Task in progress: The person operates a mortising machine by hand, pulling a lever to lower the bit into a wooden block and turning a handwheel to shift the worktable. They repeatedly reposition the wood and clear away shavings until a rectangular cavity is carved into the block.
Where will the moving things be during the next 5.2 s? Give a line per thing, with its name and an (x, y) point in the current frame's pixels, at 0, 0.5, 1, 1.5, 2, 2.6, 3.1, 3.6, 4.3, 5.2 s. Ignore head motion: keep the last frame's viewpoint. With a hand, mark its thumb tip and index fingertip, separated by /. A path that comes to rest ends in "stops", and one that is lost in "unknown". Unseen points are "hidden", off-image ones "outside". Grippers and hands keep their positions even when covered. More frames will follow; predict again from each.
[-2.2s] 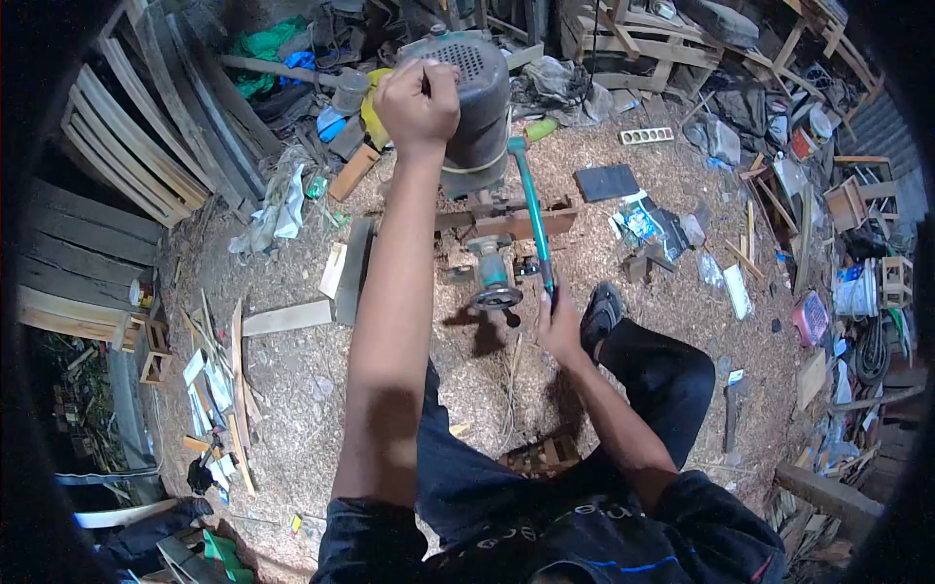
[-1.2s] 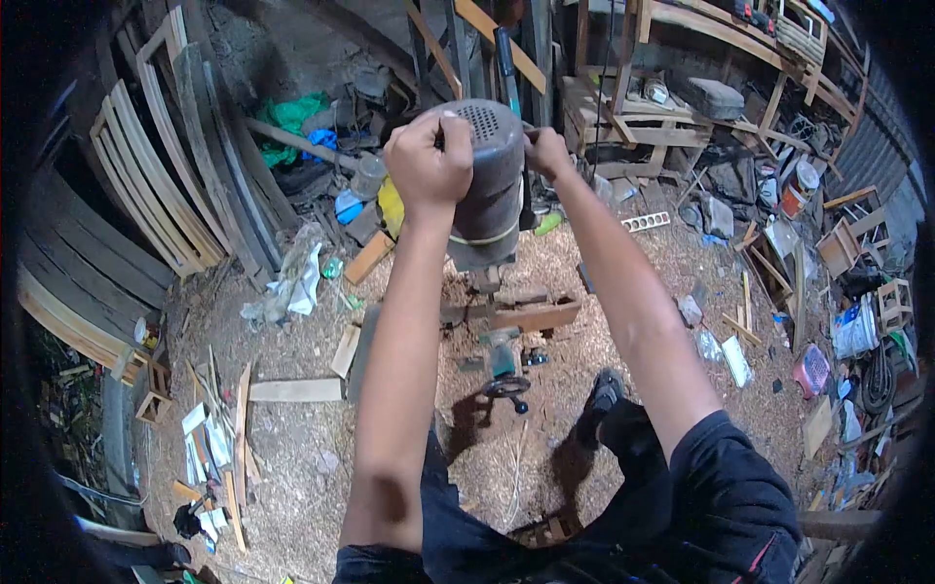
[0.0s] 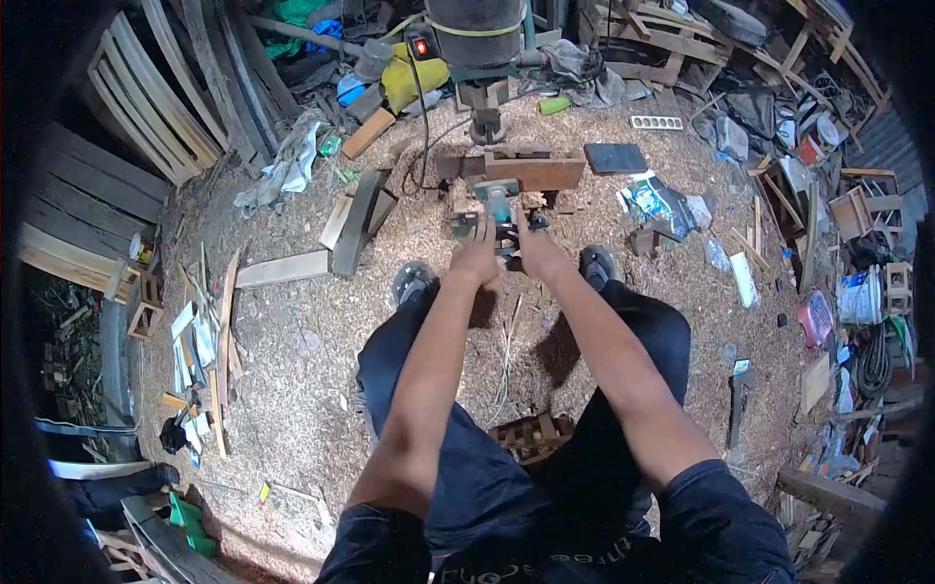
left hand: (496, 262)/(486, 215) (487, 262)/(486, 218) (511, 213)/(500, 205) (507, 217)/(496, 203) (508, 217)/(496, 202) (509, 216)/(499, 201) (492, 207)/(487, 196) (493, 207)/(488, 197) (493, 207)/(488, 198) (465, 197)/(458, 188)
right hand: (529, 257)/(527, 207) (515, 260)/(524, 222) (548, 218)/(544, 230) (544, 213)/(547, 217) (554, 219)/(546, 220) (544, 215)/(530, 218) (556, 216)/(545, 222) (549, 211)/(530, 222) (564, 208)/(539, 219) (552, 190)/(553, 192)

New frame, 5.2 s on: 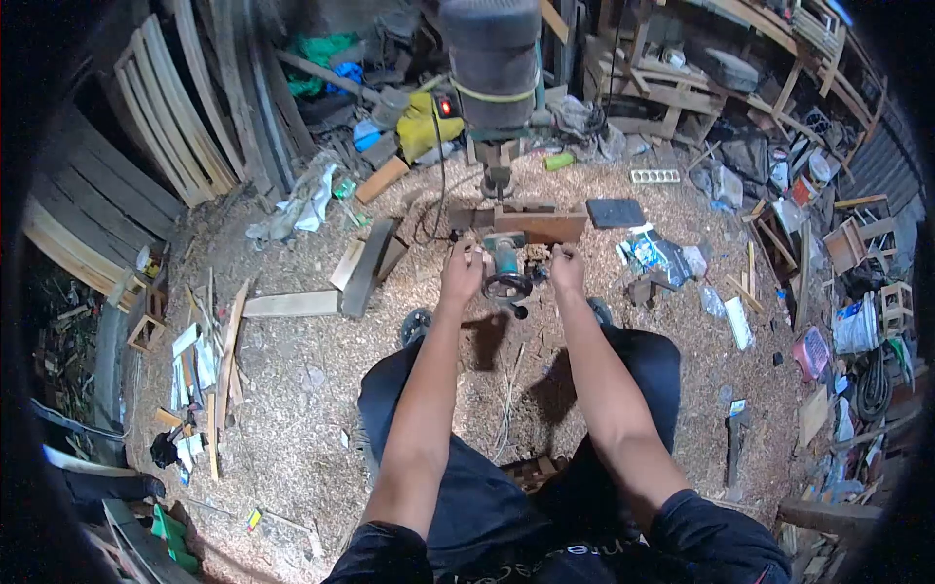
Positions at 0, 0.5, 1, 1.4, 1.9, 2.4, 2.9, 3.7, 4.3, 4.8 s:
teal lever with black grip: (539, 80) (539, 80) (539, 80) (529, 11) (542, 15) (557, 50) (558, 66) (563, 193) (563, 180) (553, 214)
gray mortiser motor head: (492, 61) (492, 61) (496, 55) (504, 53) (506, 48) (505, 71) (511, 75) (510, 89) (509, 87) (510, 95)
left hand: (477, 249)/(471, 240) (438, 156)/(422, 138) outside outside (468, 2)/outside (478, 13)/(489, 14) (494, 11)/(486, 14) (498, 43)/(494, 42) (496, 35)/(492, 35) (493, 45)/(492, 49)
right hand: (556, 244)/(557, 246) (570, 130)/(574, 131) (571, 35)/(571, 47) outside outside outside outside (587, 258)/(582, 273) (565, 224)/(576, 230) (557, 273)/(571, 262)

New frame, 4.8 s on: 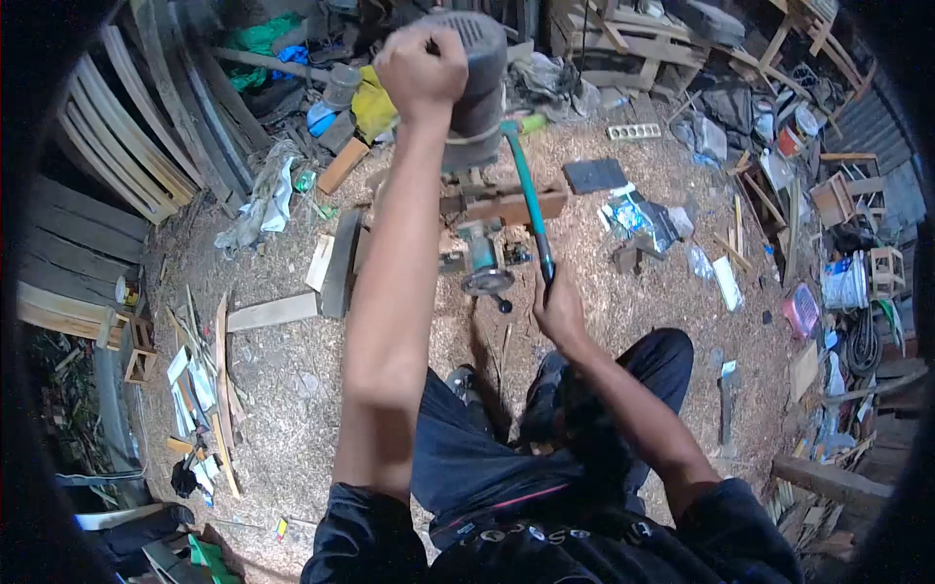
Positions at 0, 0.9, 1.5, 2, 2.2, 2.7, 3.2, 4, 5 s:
teal lever with black grip: (530, 201) (536, 2) outside (508, 56) stops
gray mortiser motor head: (470, 88) (468, 48) (469, 32) (452, 83) stops
left hand: (442, 29)/(441, 32) outside outside (428, 189)/(407, 170) (461, 278)/(453, 268) (474, 286)/(453, 269) (473, 288)/(453, 268) unknown
right hand: (540, 276)/(554, 261) outside outside (534, 207)/(544, 202) (521, 284)/(532, 274) (518, 257)/(530, 254) (528, 255)/(527, 262) (515, 252)/(521, 251) (526, 247)/(523, 254)

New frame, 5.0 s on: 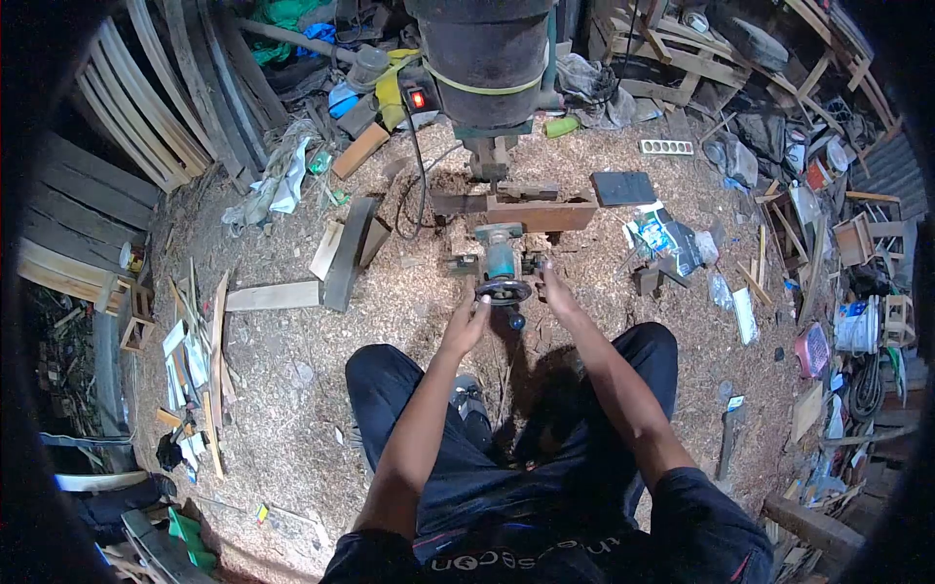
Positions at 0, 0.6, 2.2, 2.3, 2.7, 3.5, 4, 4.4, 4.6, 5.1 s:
teal lever with black grip: (551, 47) (551, 47) (568, 7) (570, 20) (586, 195) (557, 211) stops
gray mortiser motor head: (488, 61) (488, 61) (505, 17) (503, 21) (505, 57) (501, 76) (506, 79) (504, 78) (507, 83) (502, 88)
left hand: (486, 295)/(470, 276) (476, 291)/(471, 279) outside outside outside (544, 54)/(483, 3) (541, 55)/(484, 8) (546, 50)/(485, 5) (542, 58)/(483, 14) (542, 51)/(483, 6)
right hand: (548, 261)/(543, 267) (526, 296)/(529, 281) outside outside (640, 276)/(604, 279) (557, 295)/(575, 273) (554, 289)/(568, 271) (567, 290)/(580, 271) (551, 289)/(568, 271) (552, 292)/(566, 274)

